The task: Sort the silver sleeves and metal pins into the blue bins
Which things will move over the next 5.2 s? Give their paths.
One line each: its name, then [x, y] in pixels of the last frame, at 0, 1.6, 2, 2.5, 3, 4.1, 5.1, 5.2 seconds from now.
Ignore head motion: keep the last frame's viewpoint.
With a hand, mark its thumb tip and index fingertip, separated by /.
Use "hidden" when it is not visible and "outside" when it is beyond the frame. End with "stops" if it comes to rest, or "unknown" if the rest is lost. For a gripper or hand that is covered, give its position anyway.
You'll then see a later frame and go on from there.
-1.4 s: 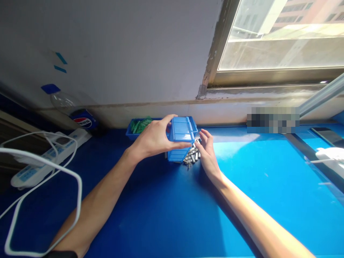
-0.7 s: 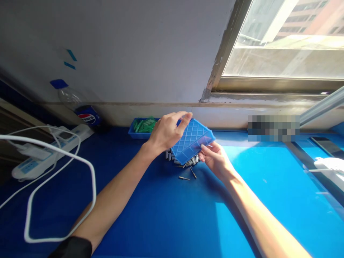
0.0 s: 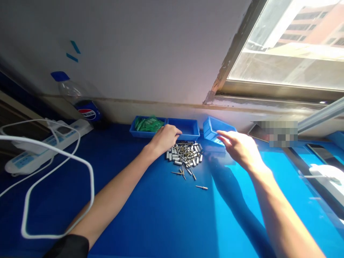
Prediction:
blue plastic bin: [148, 127] [140, 127] [129, 130] [158, 132] [197, 142] [144, 135] [146, 129] [148, 128]
left hand: [177, 135]/[183, 135] [152, 152]/[149, 155] [145, 141]/[160, 128] [181, 144]/[171, 117] [201, 158]/[191, 122] [155, 130]/[153, 129] [171, 151]/[171, 141] [171, 150]/[172, 140]
right hand: [220, 138]/[216, 135] [155, 135]/[155, 137] [156, 138]/[160, 139] [165, 142]/[166, 122] [207, 151]/[195, 143] [187, 150]/[186, 143] [160, 137]/[156, 135] [161, 134]/[155, 130]

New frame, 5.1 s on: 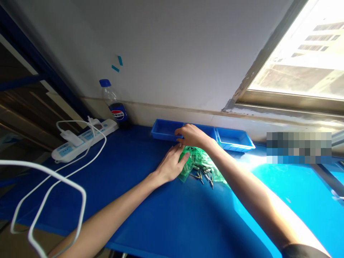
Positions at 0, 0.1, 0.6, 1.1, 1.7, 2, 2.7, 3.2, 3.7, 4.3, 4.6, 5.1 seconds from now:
small green parts bag: hidden hidden hidden hidden [215, 151] [215, 150] [217, 147] [181, 124] [177, 132] [177, 132] [177, 132] hidden
small green parts bag: hidden hidden [225, 175] [225, 175] [225, 175] [225, 175] [225, 175] [225, 175] [226, 173] [236, 153] [224, 150] [181, 132]
left hand: [190, 153]/[189, 144] [190, 152]/[190, 143] [191, 134]/[192, 130] [208, 140]/[197, 145] [202, 145]/[192, 148] [202, 145]/[197, 147] [215, 148]/[208, 148] [178, 127]/[178, 124] [206, 156]/[207, 154] [218, 155]/[216, 146] [219, 152]/[215, 150] [179, 126]/[176, 125]
right hand: [178, 139]/[174, 137] [180, 136]/[174, 132] [221, 138]/[219, 135] [233, 146]/[243, 162] [227, 150]/[234, 162] [221, 151]/[222, 156] [220, 151]/[217, 152] [220, 150]/[218, 152] [218, 173]/[230, 167] [238, 152]/[241, 152] [229, 149]/[232, 150] [216, 164]/[230, 166]

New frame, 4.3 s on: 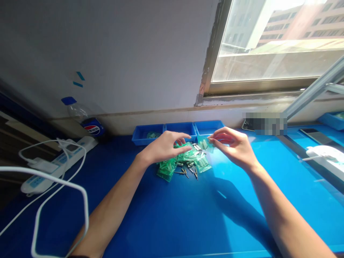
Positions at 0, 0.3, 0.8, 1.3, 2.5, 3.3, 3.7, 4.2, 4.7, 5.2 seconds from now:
small green parts bag: [205, 143] [193, 143] [157, 134] [150, 136] hidden hidden hidden hidden hidden hidden
small green parts bag: [203, 165] [203, 165] [203, 165] [209, 154] [188, 186] stops
small green parts bag: hidden hidden hidden hidden [194, 149] [184, 137] [157, 134] [144, 135] hidden hidden
small green parts bag: hidden hidden hidden hidden hidden hidden [185, 153] [186, 150] [183, 144] [159, 134]
left hand: [193, 149]/[192, 141] [193, 146]/[190, 144] [157, 129]/[155, 128] [194, 149]/[191, 146] [180, 143]/[180, 140] [181, 138]/[179, 141] [160, 131]/[157, 129] [183, 143]/[181, 141] [178, 140]/[177, 142] [162, 131]/[162, 131]
right hand: [210, 141]/[213, 140] [200, 140]/[206, 140] [198, 157]/[210, 155] [201, 153]/[212, 148] [200, 149]/[195, 145] [195, 144]/[199, 138] [187, 156]/[193, 146] [189, 153]/[191, 144] [192, 147]/[194, 141] [184, 158]/[181, 148]

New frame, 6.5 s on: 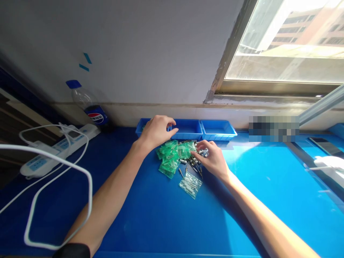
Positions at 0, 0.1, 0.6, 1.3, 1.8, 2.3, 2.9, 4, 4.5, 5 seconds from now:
small green parts bag: [190, 184] [190, 184] [190, 184] [189, 185] [194, 155] [194, 143] [160, 128] hidden hidden hidden
small green parts bag: [187, 150] [187, 149] [197, 139] [160, 129] hidden hidden hidden hidden hidden hidden
small green parts bag: hidden hidden [183, 152] [183, 152] [183, 152] [183, 152] [184, 152] [187, 137] hidden hidden
small green parts bag: hidden hidden hidden hidden hidden hidden [170, 148] hidden [169, 148] [183, 139]
left hand: [176, 129]/[176, 126] [179, 131]/[179, 129] [195, 137]/[194, 134] [163, 117]/[161, 118] [185, 128]/[182, 128] [191, 141]/[188, 142] [163, 123]/[161, 124] [182, 136]/[181, 137] [173, 143]/[172, 137] [180, 135]/[185, 133]
right hand: [192, 152]/[197, 150] [191, 151]/[197, 149] [204, 142]/[210, 141] [186, 194]/[199, 177] [190, 161]/[202, 156] [199, 146]/[206, 144] [189, 148]/[193, 146] [202, 139]/[209, 138] [200, 141]/[205, 141] [196, 144]/[198, 139]

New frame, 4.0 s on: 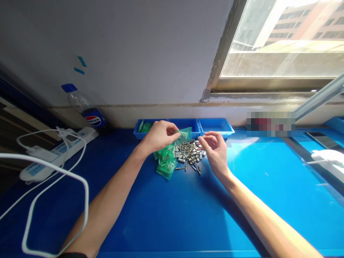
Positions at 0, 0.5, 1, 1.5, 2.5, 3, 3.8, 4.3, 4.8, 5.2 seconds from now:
small green parts bag: hidden [167, 147] [180, 138] [185, 140] [154, 126] hidden hidden hidden hidden hidden
small green parts bag: hidden hidden hidden [166, 153] [169, 149] [186, 140] [159, 129] [156, 126] hidden hidden
small green parts bag: hidden hidden hidden hidden hidden [161, 152] [161, 152] [165, 149] [186, 146] [186, 146]
left hand: [179, 134]/[178, 136] [171, 142]/[170, 136] [177, 134]/[182, 131] [183, 136]/[185, 133] [164, 147]/[176, 144] [184, 137]/[187, 133] [159, 133]/[166, 134] [159, 147]/[169, 144] [187, 145]/[188, 141] [185, 143]/[185, 143]
right hand: [199, 137]/[206, 136] [198, 139]/[202, 139] [194, 142]/[196, 137] [194, 143]/[192, 142] [198, 139]/[194, 143] [192, 144]/[190, 145] [196, 141]/[193, 144] [196, 142]/[193, 145] [189, 149]/[190, 150] [193, 145]/[191, 147]

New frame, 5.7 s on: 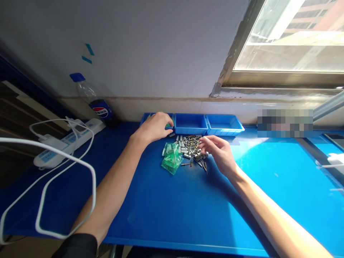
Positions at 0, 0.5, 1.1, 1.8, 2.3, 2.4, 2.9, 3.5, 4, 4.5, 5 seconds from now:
small green parts bag: [172, 153] [174, 152] [195, 140] [175, 128] [164, 121] [164, 121] hidden hidden hidden hidden hidden
small green parts bag: hidden hidden [172, 159] [172, 159] [176, 156] [176, 154] [189, 134] [167, 122] [174, 123] [165, 120] [165, 120]
small green parts bag: hidden hidden [175, 162] [175, 162] [175, 162] [175, 162] [175, 162] [175, 162] [175, 162] [176, 161] [193, 147]
left hand: [171, 131]/[173, 129] [170, 161]/[175, 146] [192, 139]/[194, 134] [167, 123]/[174, 124] [170, 164]/[173, 151] [170, 160]/[172, 151] [189, 136]/[187, 134] [162, 125]/[168, 122] [175, 124]/[180, 123] [174, 162]/[177, 151] [195, 142]/[194, 137]
right hand: [202, 139]/[199, 142] [204, 137]/[199, 142] [197, 144]/[196, 145] [202, 139]/[197, 143] [202, 139]/[197, 143] [202, 139]/[198, 143] [201, 138]/[198, 140] [203, 138]/[200, 139] [204, 137]/[200, 139] [203, 137]/[199, 140] [196, 146]/[196, 148]

